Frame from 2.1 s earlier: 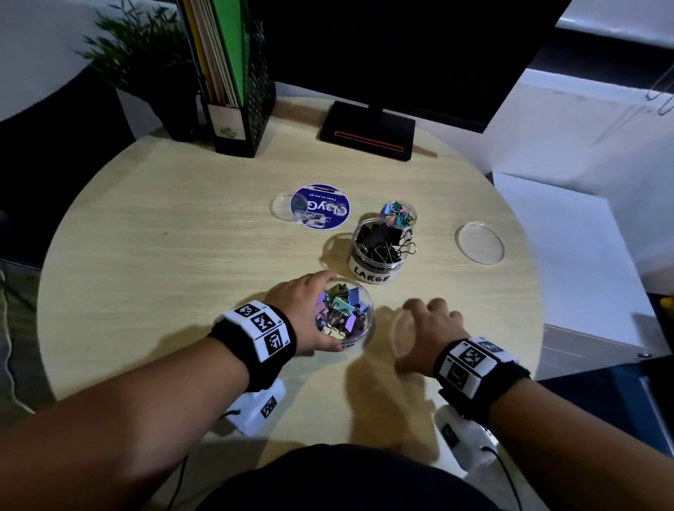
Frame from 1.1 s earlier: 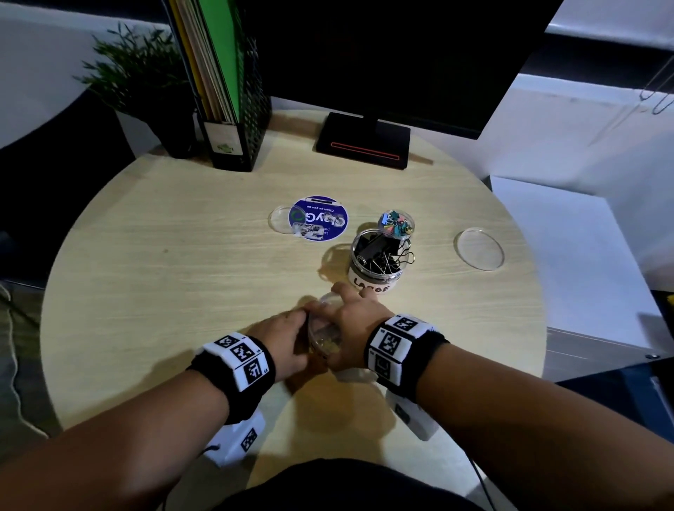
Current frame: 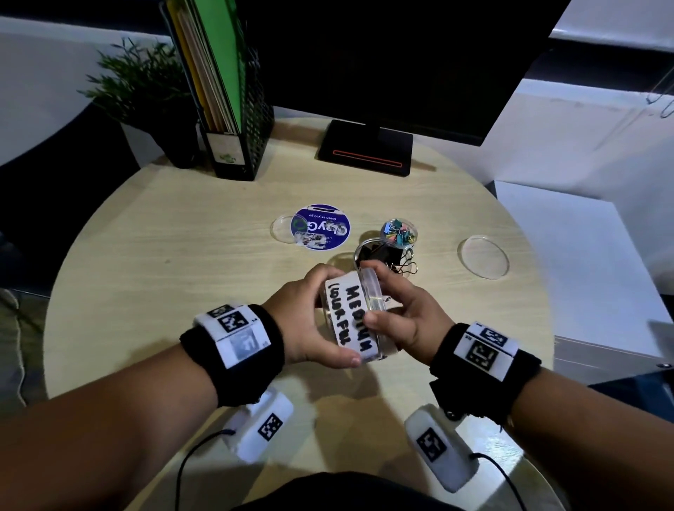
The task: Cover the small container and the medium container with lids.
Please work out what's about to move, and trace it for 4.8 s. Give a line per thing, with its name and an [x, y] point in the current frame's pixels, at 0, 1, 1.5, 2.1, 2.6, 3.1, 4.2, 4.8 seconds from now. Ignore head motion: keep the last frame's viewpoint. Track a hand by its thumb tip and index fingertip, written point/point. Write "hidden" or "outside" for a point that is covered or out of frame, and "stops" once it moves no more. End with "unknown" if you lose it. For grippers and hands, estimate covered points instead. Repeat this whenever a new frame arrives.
medium clear container of colorful clips: [350, 315] [339, 336] [342, 326] [349, 313] [342, 324] [341, 322] [337, 306] [339, 298]
medium clear lid: [376, 311] [371, 332] [373, 321] [376, 308] [373, 318] [373, 316] [366, 299] [367, 291]
left hand: [360, 367]/[348, 277] [348, 327]/[380, 298] [358, 318]/[387, 303] [351, 349]/[343, 282] [365, 306]/[407, 301] [358, 309]/[389, 303] [319, 259]/[370, 279] [333, 252]/[371, 277]
right hand: [362, 323]/[355, 271] [361, 385]/[345, 276] [363, 364]/[354, 265] [361, 315]/[353, 264] [361, 365]/[350, 264] [362, 358]/[352, 265] [358, 323]/[344, 246] [355, 307]/[349, 244]

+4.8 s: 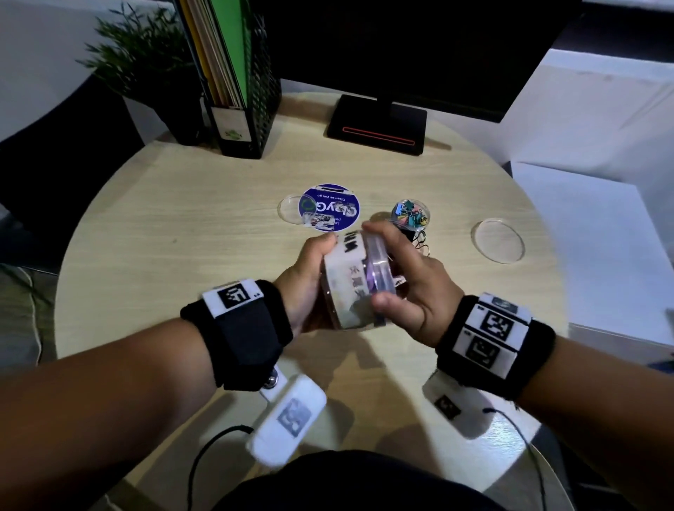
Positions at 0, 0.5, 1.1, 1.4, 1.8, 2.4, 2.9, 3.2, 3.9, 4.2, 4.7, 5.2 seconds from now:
medium clear container of colorful clips: [350, 280] [356, 287] [350, 296] [322, 278] [311, 250] [310, 241] [312, 242] [310, 246] stops
medium clear lid: [380, 274] [383, 281] [352, 288] [322, 272] [311, 244] [309, 236] [311, 236] [308, 238] stops
small clear container of colorful clips: [411, 215] [411, 215] [411, 215] [411, 215] [411, 215] [411, 215] [409, 224] [413, 242] [395, 301] [360, 321] [339, 323] [338, 328]
small clear lid: [297, 209] [297, 209] [297, 209] [297, 209] [297, 209] [297, 209] [297, 209] [297, 209] [287, 210] [262, 236] [267, 288] [334, 284]
large clear container of black clips: [405, 238] [405, 238] [405, 238] [405, 238] [391, 252] [365, 249] stops
left hand: [344, 232]/[383, 259] [354, 255]/[351, 250] [357, 339]/[351, 257] [332, 312]/[305, 245] [318, 280]/[290, 226] [315, 272]/[293, 219] [317, 273]/[291, 218] [316, 240]/[287, 212] [283, 232]/[288, 225] [257, 251]/[257, 250] [267, 303]/[267, 300] [334, 292]/[342, 293]
right hand: [368, 290]/[362, 224] [368, 271]/[357, 239] [335, 316]/[358, 271] [391, 282]/[397, 254] [386, 303]/[385, 263] [403, 255]/[379, 224] [413, 243]/[412, 226] [414, 255]/[412, 247] [411, 341]/[413, 334] [373, 354]/[377, 348] [349, 347]/[335, 335] [330, 331]/[326, 271]

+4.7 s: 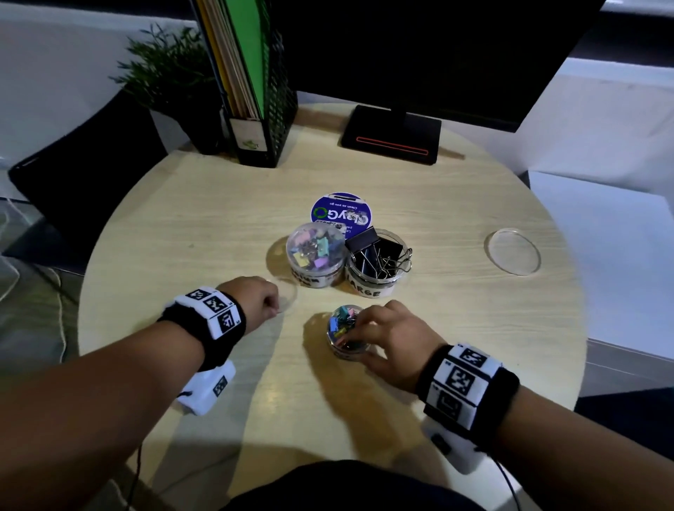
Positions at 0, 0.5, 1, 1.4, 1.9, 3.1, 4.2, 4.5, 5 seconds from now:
small clear container of colorful clips: [348, 331] [347, 336] [347, 336] [342, 337] [343, 336] [340, 339] [341, 342] [342, 330] [335, 350]
small clear lid: [278, 294] [342, 292] [352, 324] [348, 326] [345, 330] [339, 335] [349, 336] [349, 318] [345, 346]
left hand: [277, 308]/[277, 306] [342, 299]/[349, 301] [329, 319]/[335, 309] [329, 323]/[333, 312] [332, 346]/[339, 309] [338, 364]/[339, 306] [361, 386]/[360, 329] [362, 367]/[361, 307] [345, 391]/[353, 337]
right hand: [356, 355]/[343, 343] [338, 338]/[334, 278] [344, 344]/[348, 292] [338, 347]/[345, 294] [334, 354]/[335, 302] [334, 357]/[340, 310] [334, 361]/[346, 291] [339, 325]/[344, 282] [339, 350]/[340, 297]

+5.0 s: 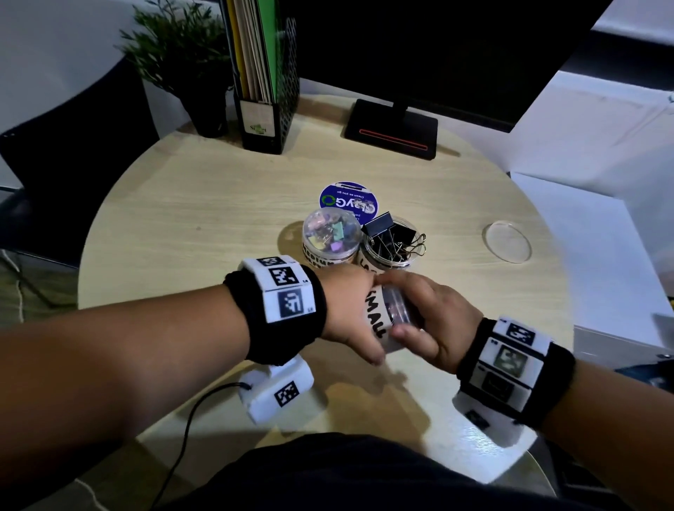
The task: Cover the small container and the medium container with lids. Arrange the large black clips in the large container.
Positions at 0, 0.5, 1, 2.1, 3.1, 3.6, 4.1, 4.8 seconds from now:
small clear container of colorful clips: [381, 318] [367, 308] [364, 300] [271, 239] [281, 234] stops
small clear lid: [399, 311] [375, 292] [369, 292] [272, 232] [281, 226] stops
large clear container of black clips: [390, 245] [390, 245] [390, 245] [387, 248] [387, 278] [367, 329] stops
large black binder clip: hidden hidden hidden [382, 226] [382, 226] [369, 314] [370, 306] [361, 310]
left hand: [385, 359]/[383, 312] [373, 340]/[362, 282] [340, 304]/[351, 243] [274, 251]/[267, 229] [315, 271]/[321, 230] [369, 336]/[369, 297] [362, 339]/[356, 303] [361, 342]/[358, 311]
right hand: [390, 317]/[377, 271] [363, 295]/[359, 270] [361, 311]/[373, 279] [391, 283]/[383, 244] [393, 298]/[370, 279] [388, 319]/[388, 287] [403, 305]/[392, 297] [393, 301]/[395, 292]

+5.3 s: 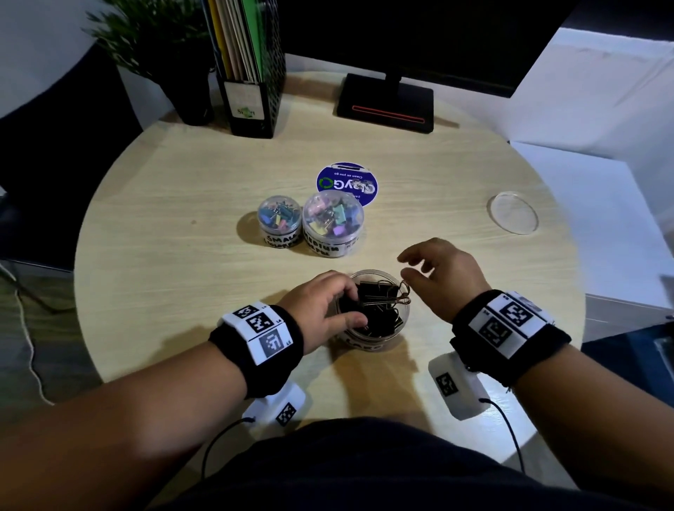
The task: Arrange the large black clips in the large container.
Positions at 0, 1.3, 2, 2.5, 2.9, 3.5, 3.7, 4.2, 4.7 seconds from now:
large black binder clip: [363, 294] [367, 306] [367, 306] [370, 301] [369, 296] [402, 276] [412, 267] [411, 272] [429, 247]
left hand: [365, 319]/[356, 301] [383, 321]/[376, 300] [382, 320]/[379, 300] [385, 322]/[376, 277] [386, 321]/[373, 276] [384, 314]/[372, 266] [383, 313]/[376, 265] [384, 317]/[376, 267] [378, 316]/[372, 269]
right hand: [402, 271]/[396, 262] [417, 272]/[412, 264] [421, 289]/[408, 289] [406, 297]/[395, 285] [395, 292]/[404, 282] [395, 292]/[406, 285] [406, 277]/[402, 259] [406, 286]/[402, 277] [418, 257]/[418, 247]

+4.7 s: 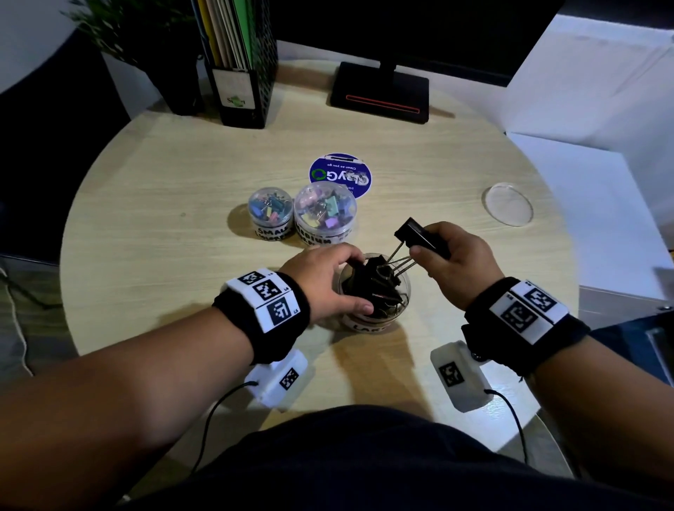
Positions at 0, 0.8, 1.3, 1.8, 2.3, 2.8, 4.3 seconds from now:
large black binder clip: [422, 239] [391, 270] [388, 269] [379, 258] [370, 274] [362, 290] hidden
left hand: [370, 309]/[364, 261] [363, 301]/[370, 247] [360, 304]/[362, 255] [360, 297]/[357, 259] [349, 293]/[361, 263] [352, 295]/[362, 263] [363, 286]/[373, 271]
right hand: [410, 249]/[411, 239] [391, 274]/[379, 251] [392, 273]/[382, 258] [396, 259]/[382, 244] [388, 265]/[369, 260] [370, 296]/[357, 282] [374, 296]/[380, 294]

